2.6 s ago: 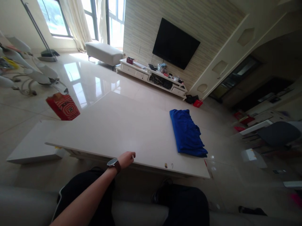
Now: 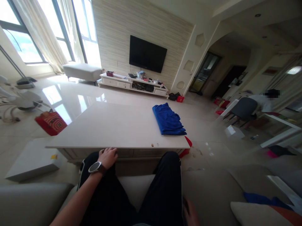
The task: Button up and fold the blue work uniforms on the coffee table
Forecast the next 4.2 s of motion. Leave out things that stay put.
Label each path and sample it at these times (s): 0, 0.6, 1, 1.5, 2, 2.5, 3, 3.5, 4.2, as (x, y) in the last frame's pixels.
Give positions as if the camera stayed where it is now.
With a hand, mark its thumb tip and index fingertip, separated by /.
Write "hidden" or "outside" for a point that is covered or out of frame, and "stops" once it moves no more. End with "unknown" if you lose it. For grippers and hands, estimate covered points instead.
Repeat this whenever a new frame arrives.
left hand: (116, 153)/(117, 152) (133, 175)/(135, 162) (123, 173)/(125, 160) (108, 175)/(109, 162) (115, 173)/(116, 160) stops
right hand: (182, 194)/(180, 189) (153, 181)/(151, 168) (161, 180)/(160, 168) (170, 181)/(171, 170) stops

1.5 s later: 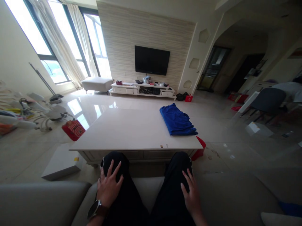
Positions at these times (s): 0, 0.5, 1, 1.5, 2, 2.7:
left hand: (120, 175)/(120, 162) (126, 173)/(127, 160) stops

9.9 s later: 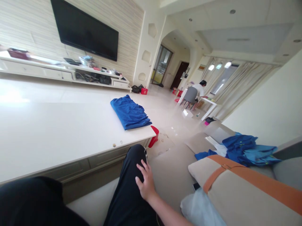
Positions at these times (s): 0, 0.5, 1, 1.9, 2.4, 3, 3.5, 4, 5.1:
stack of folded blue uniforms: (130, 113) (130, 113) (130, 113) (130, 113) (130, 113) (130, 113) (130, 113) (130, 113) (116, 116)
right hand: (136, 178)/(137, 166) (138, 177)/(137, 165) (138, 177)/(137, 165) (138, 176)/(137, 166) (136, 177)/(136, 166) (136, 177)/(136, 167) (137, 177)/(136, 166) (138, 179)/(137, 168) (111, 133)/(111, 129)

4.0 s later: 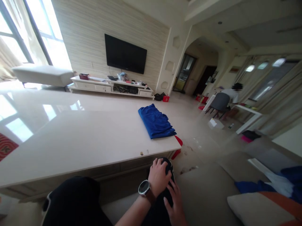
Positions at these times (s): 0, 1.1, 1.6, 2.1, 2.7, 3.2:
stack of folded blue uniforms: (156, 122) (144, 125) (112, 134) (94, 134) (54, 132) (35, 133)
left hand: (167, 171)/(167, 167) (125, 150)/(129, 150) (118, 144)/(122, 145) (115, 142)/(118, 141) (80, 134)/(83, 131) (66, 134)/(68, 132)
right hand: (165, 197)/(165, 184) (139, 141)/(139, 136) (120, 155)/(124, 146) (99, 154)/(103, 143) (53, 151)/(64, 142) (32, 151)/(42, 146)

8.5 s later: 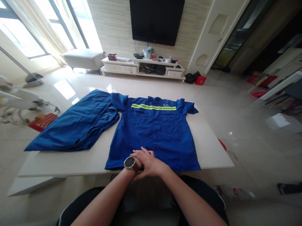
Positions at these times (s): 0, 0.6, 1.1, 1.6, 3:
right hand: (135, 180)/(130, 156) (133, 165)/(130, 158) (155, 165)/(149, 152) (154, 170)/(152, 161) (155, 141)/(150, 138)

